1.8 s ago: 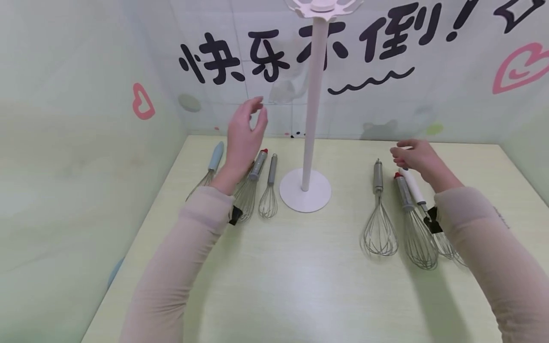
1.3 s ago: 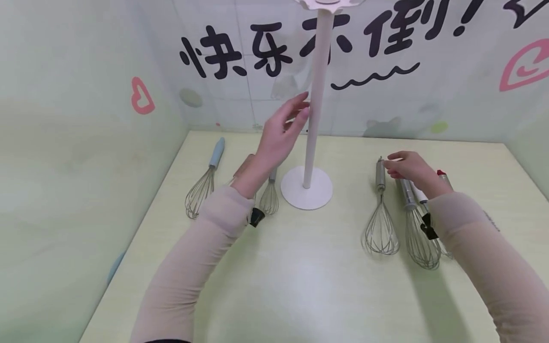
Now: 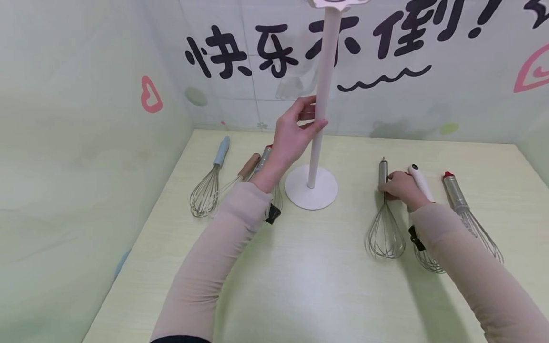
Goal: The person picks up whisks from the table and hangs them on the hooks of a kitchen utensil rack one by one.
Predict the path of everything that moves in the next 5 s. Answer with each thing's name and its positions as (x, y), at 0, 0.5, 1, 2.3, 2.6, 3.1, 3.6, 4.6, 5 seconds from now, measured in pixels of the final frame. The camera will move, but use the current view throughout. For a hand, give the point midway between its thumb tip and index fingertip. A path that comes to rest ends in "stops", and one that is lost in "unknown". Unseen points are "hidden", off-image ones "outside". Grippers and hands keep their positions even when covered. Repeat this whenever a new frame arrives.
steel-handled whisk with hanging loop: (385, 204) (382, 205) (379, 195) (389, 135) (394, 125) (397, 108) (399, 102) (386, 106) (376, 108)
right hand: (377, 183) (374, 183) (372, 168) (377, 104) (385, 94) (391, 76) (388, 77) (370, 88) (361, 93)

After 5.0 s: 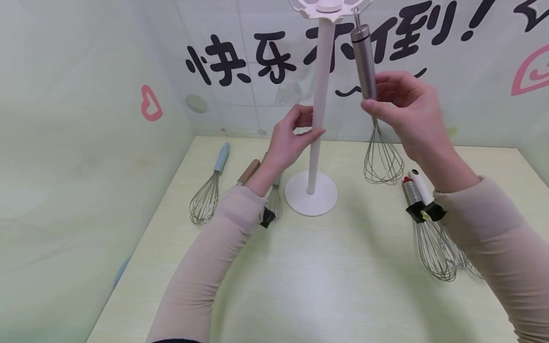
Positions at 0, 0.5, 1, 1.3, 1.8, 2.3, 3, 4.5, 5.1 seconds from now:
steel-handled whisk with hanging loop: (373, 110) (357, 110) (350, 110) (346, 109) (341, 109) stops
right hand: (358, 95) (344, 98) (338, 102) (335, 102) (334, 104) (352, 105) (385, 135) (402, 171) (413, 177)

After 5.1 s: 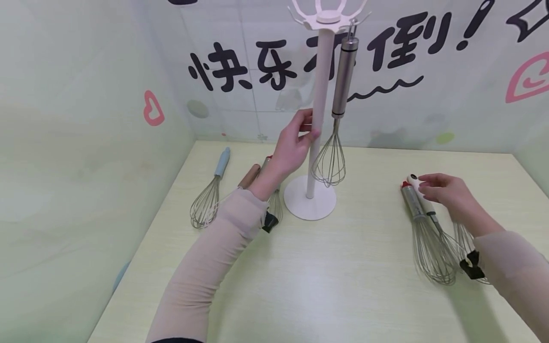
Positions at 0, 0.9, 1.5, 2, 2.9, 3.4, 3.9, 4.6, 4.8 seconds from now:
large steel whisk with red tip: (424, 229) (424, 229) (416, 229) (411, 229) (402, 223) (402, 208) (404, 186) (405, 170) (410, 165)
right hand: (411, 182) (408, 197) (402, 201) (395, 204) (385, 195) (386, 179) (390, 156) (395, 140) (398, 135)

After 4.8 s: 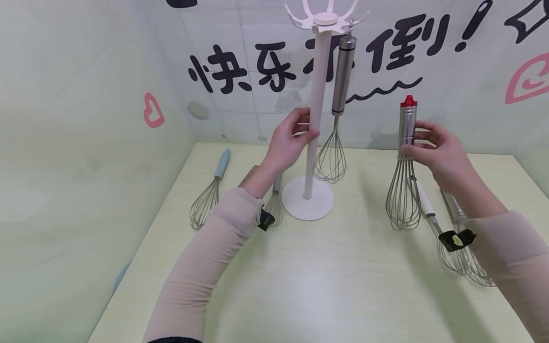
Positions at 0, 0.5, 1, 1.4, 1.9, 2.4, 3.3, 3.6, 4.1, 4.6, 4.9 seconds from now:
large steel whisk with red tip: (405, 165) (407, 151) (408, 137) (409, 129) (411, 120) (410, 110) (405, 100) (403, 101) (394, 101) (383, 105) (377, 105)
right hand: (397, 136) (400, 125) (402, 112) (405, 104) (407, 94) (403, 81) (393, 68) (390, 70) (381, 69) (368, 75) (363, 76)

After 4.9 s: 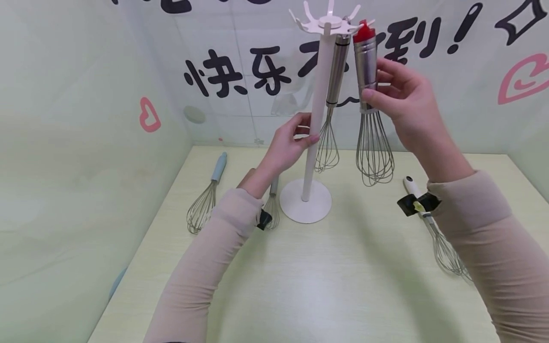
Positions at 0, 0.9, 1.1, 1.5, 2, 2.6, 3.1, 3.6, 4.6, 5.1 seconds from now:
large steel whisk with red tip: (370, 108) (351, 106) (350, 105) (344, 103) stops
right hand: (355, 79) (342, 82) (342, 84) (339, 89) (344, 93) (376, 112) (390, 139) (399, 156) (408, 174) (405, 183)

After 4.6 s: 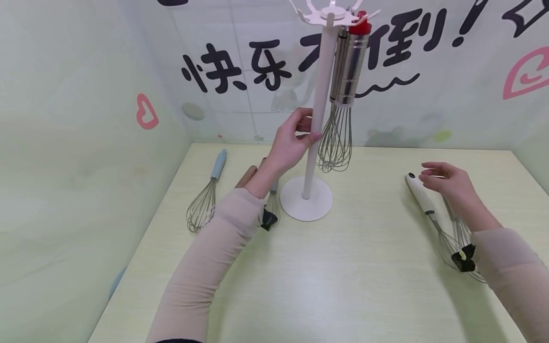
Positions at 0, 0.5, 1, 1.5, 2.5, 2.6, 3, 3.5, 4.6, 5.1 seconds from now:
white-handled whisk: (431, 215) (431, 215) (431, 215) (431, 215) (429, 214) (429, 214) (430, 211) (429, 206) (424, 188) (420, 179)
right hand: (411, 171) (408, 181) (413, 187) (415, 194) (411, 198) (411, 198) (414, 195) (413, 186) (410, 162) (407, 153)

